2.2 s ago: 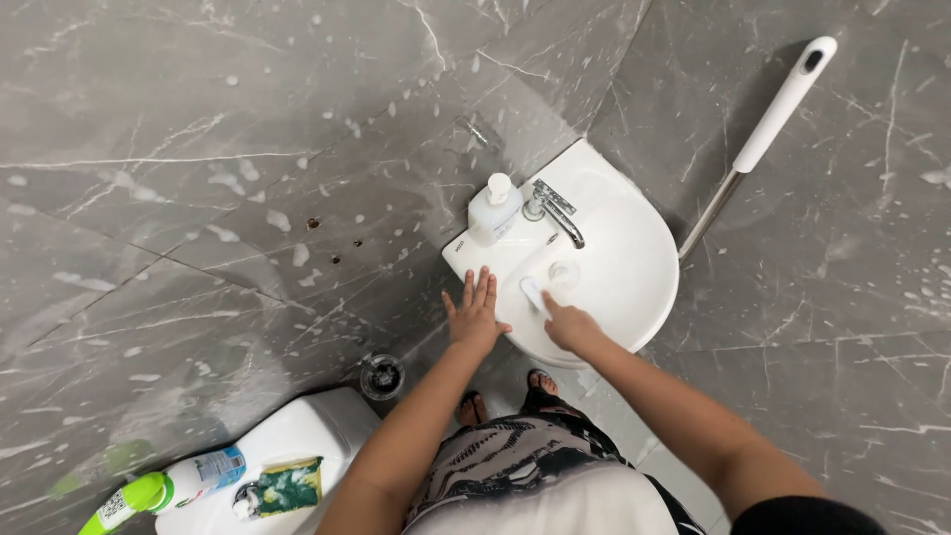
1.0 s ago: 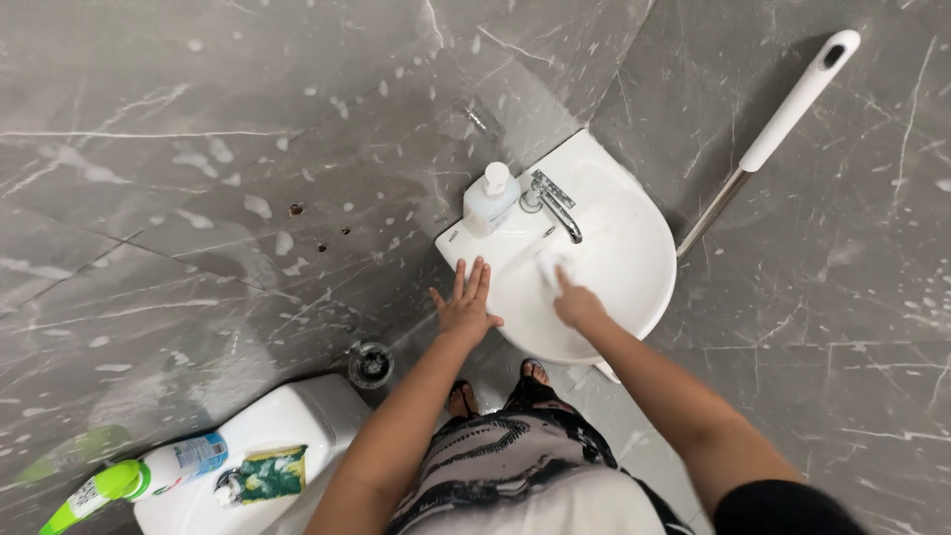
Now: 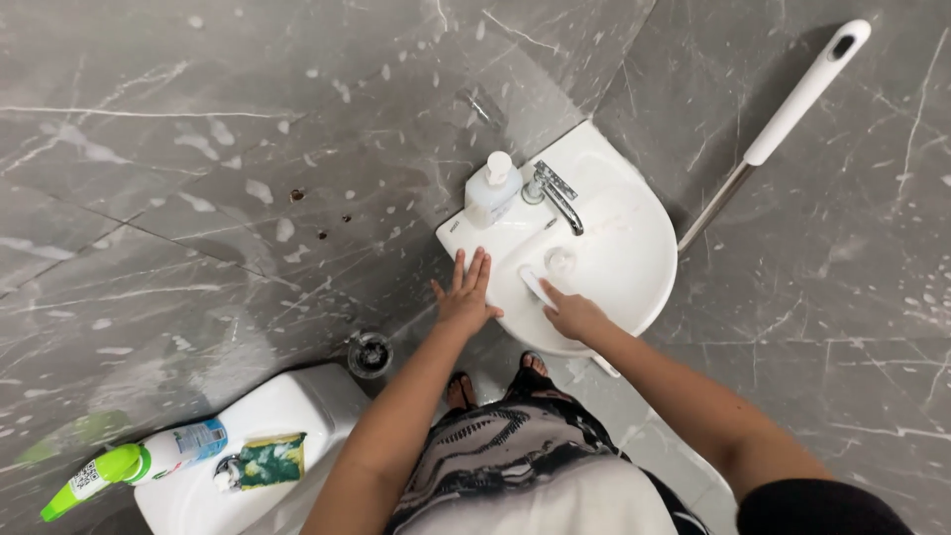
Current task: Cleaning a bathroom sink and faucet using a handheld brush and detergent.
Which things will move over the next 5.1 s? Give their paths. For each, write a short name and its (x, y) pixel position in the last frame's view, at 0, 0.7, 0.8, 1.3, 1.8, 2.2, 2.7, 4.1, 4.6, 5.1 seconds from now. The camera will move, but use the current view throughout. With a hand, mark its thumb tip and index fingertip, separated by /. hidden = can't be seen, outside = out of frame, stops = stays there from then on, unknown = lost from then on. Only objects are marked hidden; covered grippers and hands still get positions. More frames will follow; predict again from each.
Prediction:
small white handheld scrub brush: (536, 287) (563, 260) (531, 283) (523, 289) (570, 264) (571, 254) (577, 289) (580, 258) (583, 292) (545, 291)
right hand: (547, 308)/(546, 277) (562, 279)/(581, 253) (531, 304)/(543, 276) (535, 306)/(539, 275) (577, 281)/(577, 253) (583, 274)/(582, 245) (590, 309)/(584, 282) (587, 278)/(584, 248) (584, 319)/(584, 290) (566, 308)/(566, 276)

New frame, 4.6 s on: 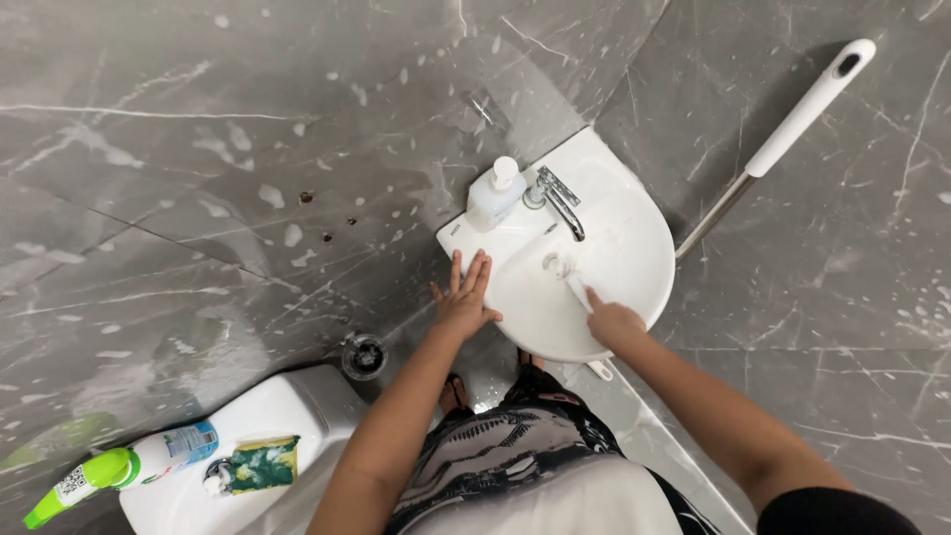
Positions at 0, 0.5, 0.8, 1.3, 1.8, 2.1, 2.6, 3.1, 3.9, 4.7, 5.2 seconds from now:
small white handheld scrub brush: (581, 293) (543, 291) (550, 291) (586, 260) (553, 291) (538, 280) (536, 294) (548, 276) (566, 280) (518, 299) (534, 247)
right hand: (582, 319)/(582, 290) (564, 308)/(564, 277) (580, 287)/(575, 258) (596, 305)/(588, 279) (541, 314)/(541, 283) (544, 300)/(544, 268) (565, 298)/(559, 264) (563, 293)/(574, 256) (579, 297)/(584, 262) (525, 273)/(511, 276) (531, 249)/(548, 246)

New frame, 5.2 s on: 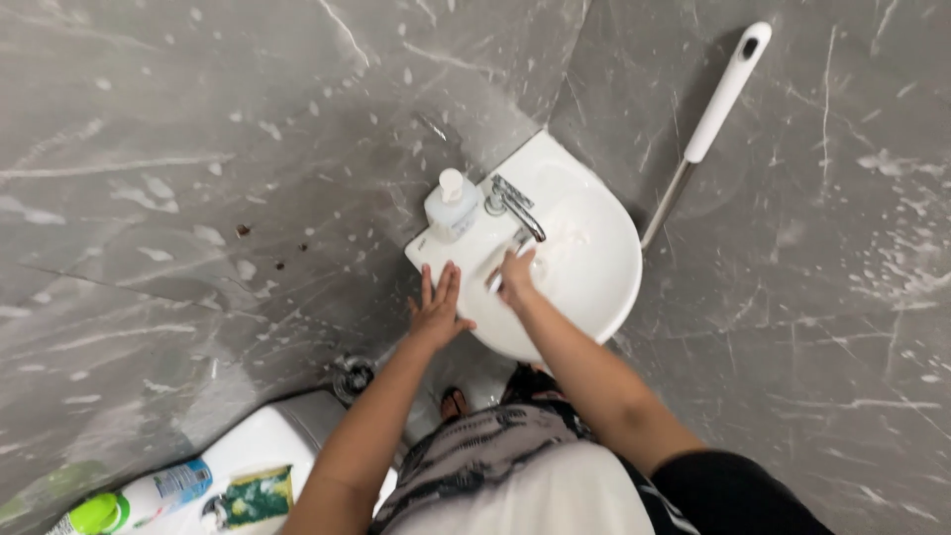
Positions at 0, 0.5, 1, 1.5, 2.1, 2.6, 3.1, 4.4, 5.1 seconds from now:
small white handheld scrub brush: (511, 253) (486, 263) (521, 269) (587, 221) (562, 288) (592, 226) (626, 254) (606, 294) (540, 327)
right hand: (507, 255)/(525, 250) (475, 261)/(510, 247) (515, 270)/(541, 260) (578, 246)/(602, 215) (581, 307)/(566, 276) (621, 247)/(594, 225) (663, 281)/(634, 243) (613, 318)/(607, 280) (546, 332)/(547, 308)

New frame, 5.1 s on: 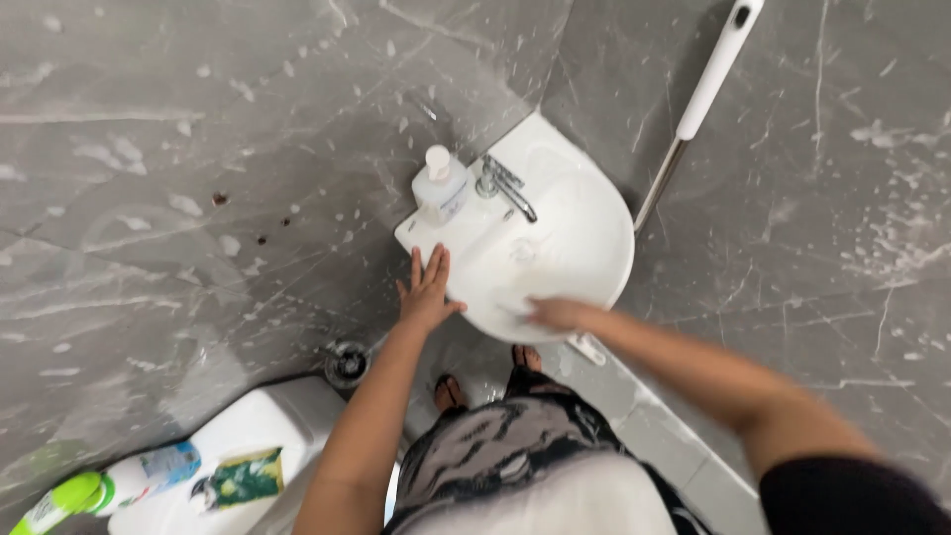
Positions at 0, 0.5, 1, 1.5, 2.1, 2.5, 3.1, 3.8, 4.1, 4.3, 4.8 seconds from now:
small white handheld scrub brush: (520, 311) (570, 248) (519, 310) (522, 317) (554, 274) (503, 282) (470, 300) (464, 269) (444, 293) (410, 227) (401, 230)
left hand: (463, 303)/(444, 243) (460, 302)/(443, 245) (455, 302)/(444, 248) (454, 302)/(442, 249) (455, 302)/(443, 249) (457, 307)/(446, 254) (459, 309)/(450, 255) (405, 326)/(396, 302) (400, 336)/(390, 316) (399, 342)/(388, 324) (391, 349)/(379, 334)
right hand: (526, 315)/(528, 291) (555, 299)/(563, 301) (519, 320)/(529, 297) (526, 327)/(535, 310) (492, 296)/(499, 280) (488, 298)/(484, 289) (467, 280)/(459, 291) (471, 292)/(478, 253) (468, 304)/(437, 272) (444, 229)/(401, 220) (433, 243)/(400, 225)

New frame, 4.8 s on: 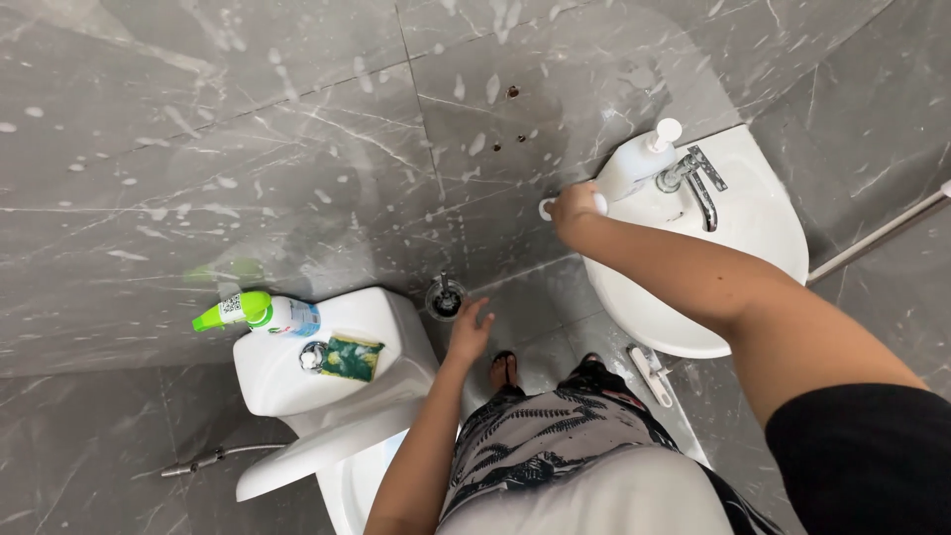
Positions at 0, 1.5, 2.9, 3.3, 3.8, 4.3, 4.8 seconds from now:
small white handheld scrub brush: (551, 210) (721, 347) (830, 323) (804, 309) (799, 200) (791, 235) (793, 272)
long-handled floor brush with white grip and metal pole: (936, 199) (936, 199) outside outside outside outside (932, 363)
left hand: (492, 314)/(485, 296) (571, 348)/(564, 325) (846, 249)/(826, 245) (761, 359)/(755, 354) (783, 378)/(775, 373) (807, 357)/(799, 354) (776, 355)/(768, 355)
right hand: (578, 234)/(552, 205) (711, 377)/(729, 338) (813, 349)/(844, 323) (792, 325)/(814, 297) (783, 225)/(807, 187) (778, 261)/(797, 223) (820, 298)/(788, 261)

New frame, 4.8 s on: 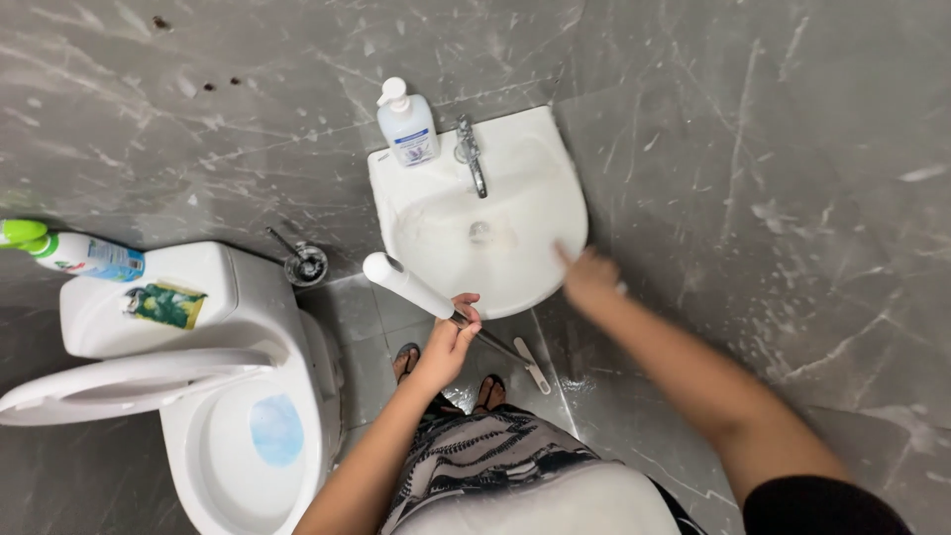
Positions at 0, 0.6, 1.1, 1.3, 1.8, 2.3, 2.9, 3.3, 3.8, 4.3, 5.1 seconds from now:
small white handheld scrub brush: (559, 254) (536, 248) (411, 260) (546, 220) (533, 221) (481, 237) (507, 212) (513, 219) (464, 209) (446, 211) (433, 240)
long-handled floor brush with white grip and metal pole: (459, 318) (345, 308) (329, 309) (325, 305) (347, 294) (355, 299) (351, 296) (341, 306) (336, 303) (327, 311) (329, 315)
left hand: (479, 326)/(477, 327) (381, 316)/(383, 317) (367, 316)/(369, 315) (364, 315)/(367, 316) (382, 302)/(383, 301) (389, 306)/(387, 305) (387, 309)/(388, 305) (377, 311)/(378, 309) (373, 315)/(374, 311) (369, 321)/(370, 318) (371, 325)/(371, 322)
right hand: (579, 278)/(557, 243) (539, 280)/(527, 247) (418, 270)/(427, 242) (547, 262)/(538, 227) (533, 241)/(525, 214) (494, 250)/(493, 217) (498, 240)/(497, 206) (496, 219)/(508, 206) (450, 205)/(450, 206) (443, 202)/(457, 198) (444, 260)/(450, 241)

